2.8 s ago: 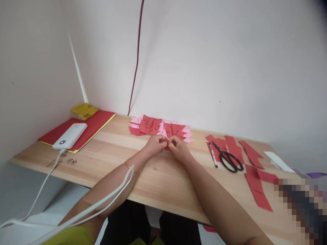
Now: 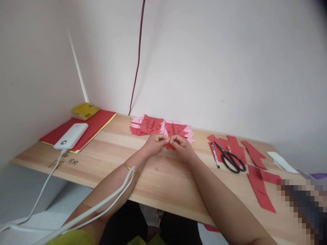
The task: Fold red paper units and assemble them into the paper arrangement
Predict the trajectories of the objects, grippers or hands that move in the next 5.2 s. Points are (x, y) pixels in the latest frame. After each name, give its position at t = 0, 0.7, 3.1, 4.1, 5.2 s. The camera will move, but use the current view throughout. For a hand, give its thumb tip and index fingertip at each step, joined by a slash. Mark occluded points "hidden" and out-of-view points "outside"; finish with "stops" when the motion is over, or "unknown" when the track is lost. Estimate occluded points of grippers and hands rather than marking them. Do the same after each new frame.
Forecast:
left hand: (170, 141)/(168, 144) (168, 144)/(167, 146) (169, 141)/(168, 137) (169, 140)/(169, 142) (167, 141)/(169, 144)

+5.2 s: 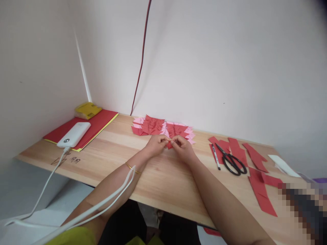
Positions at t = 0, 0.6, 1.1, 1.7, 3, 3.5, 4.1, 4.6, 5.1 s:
left hand: (168, 142)/(170, 144) (173, 141)/(169, 142) (170, 138)/(169, 136) (171, 140)/(170, 143) (172, 140)/(169, 140) (170, 141)/(170, 142) (171, 138)/(168, 139) (170, 140)/(168, 144) (170, 141)/(169, 143)

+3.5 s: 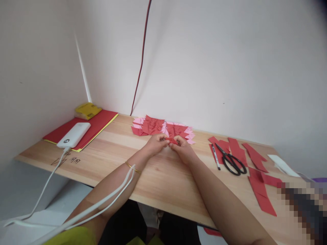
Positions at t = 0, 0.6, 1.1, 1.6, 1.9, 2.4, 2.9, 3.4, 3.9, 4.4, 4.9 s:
left hand: (170, 142)/(170, 142) (171, 138)/(168, 140) (170, 140)/(168, 144) (170, 141)/(169, 143) (170, 140)/(168, 145) (171, 141)/(169, 144) (170, 141)/(167, 143) (171, 140)/(164, 142) (170, 138)/(164, 140) (170, 139)/(165, 138) (167, 136)/(162, 134)
right hand: (170, 144)/(173, 144) (173, 140)/(173, 140) (170, 142)/(171, 143) (171, 141)/(172, 142) (171, 141)/(172, 143) (172, 140)/(173, 142) (169, 142)/(171, 142) (175, 139)/(177, 137) (173, 138)/(174, 139) (171, 141)/(172, 144) (169, 143)/(171, 145)

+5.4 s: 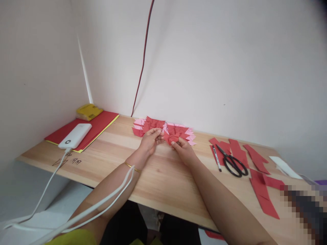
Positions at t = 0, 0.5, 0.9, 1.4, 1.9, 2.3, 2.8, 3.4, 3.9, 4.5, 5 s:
folded red paper unit: (172, 139) (172, 139) (170, 136) (169, 138) (168, 138) (169, 139) (167, 137) (163, 135) (160, 136) (162, 138) (170, 142)
white pen with black ends: (217, 158) (217, 158) (217, 158) (217, 158) (217, 158) (217, 158) (217, 158) (217, 158) (214, 152) (195, 148) (187, 147)
left hand: (163, 130)/(162, 131) (168, 134)/(166, 139) (166, 135)/(161, 136) (173, 141)/(168, 136) (171, 138)/(165, 141) (173, 141)/(170, 142) (171, 139)/(166, 140) (168, 137)/(162, 137) (169, 138)/(162, 138) (171, 140)/(166, 142) (178, 146)/(177, 145)
right hand: (172, 142)/(173, 144) (172, 142)/(173, 144) (176, 138)/(175, 141) (175, 139)/(175, 142) (173, 141)/(173, 143) (173, 141)/(174, 143) (178, 138)/(179, 138) (189, 139)/(190, 137) (217, 156)/(215, 150) (194, 137)/(190, 137) (180, 144)/(177, 141)

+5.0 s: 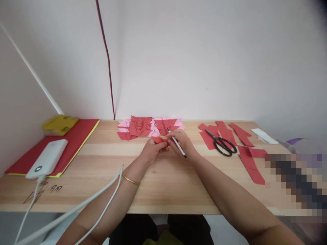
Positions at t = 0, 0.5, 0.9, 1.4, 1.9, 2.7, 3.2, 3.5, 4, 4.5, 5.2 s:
white pen with black ends: (177, 144) (180, 143) (188, 145) (184, 150) (182, 149) stops

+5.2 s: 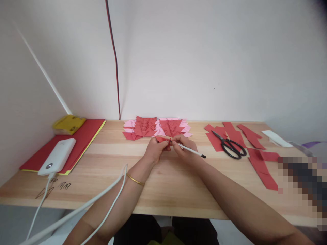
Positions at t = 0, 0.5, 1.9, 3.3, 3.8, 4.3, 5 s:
folded red paper unit: (163, 140) (163, 140) (169, 140) (173, 142) (183, 136) (185, 122) (155, 117)
white pen with black ends: (189, 149) (193, 150) (200, 155) stops
left hand: (171, 142)/(171, 142) (168, 139)/(168, 140) (171, 142)/(170, 138) (168, 137)/(165, 144) (166, 140)/(166, 143) (176, 153)/(177, 156) (175, 153)/(178, 155)
right hand: (174, 143)/(173, 143) (177, 140)/(176, 139) (176, 142)/(172, 140) (179, 140)/(179, 143) (185, 135)/(185, 137) (191, 126)/(190, 126) (160, 116)/(159, 117)

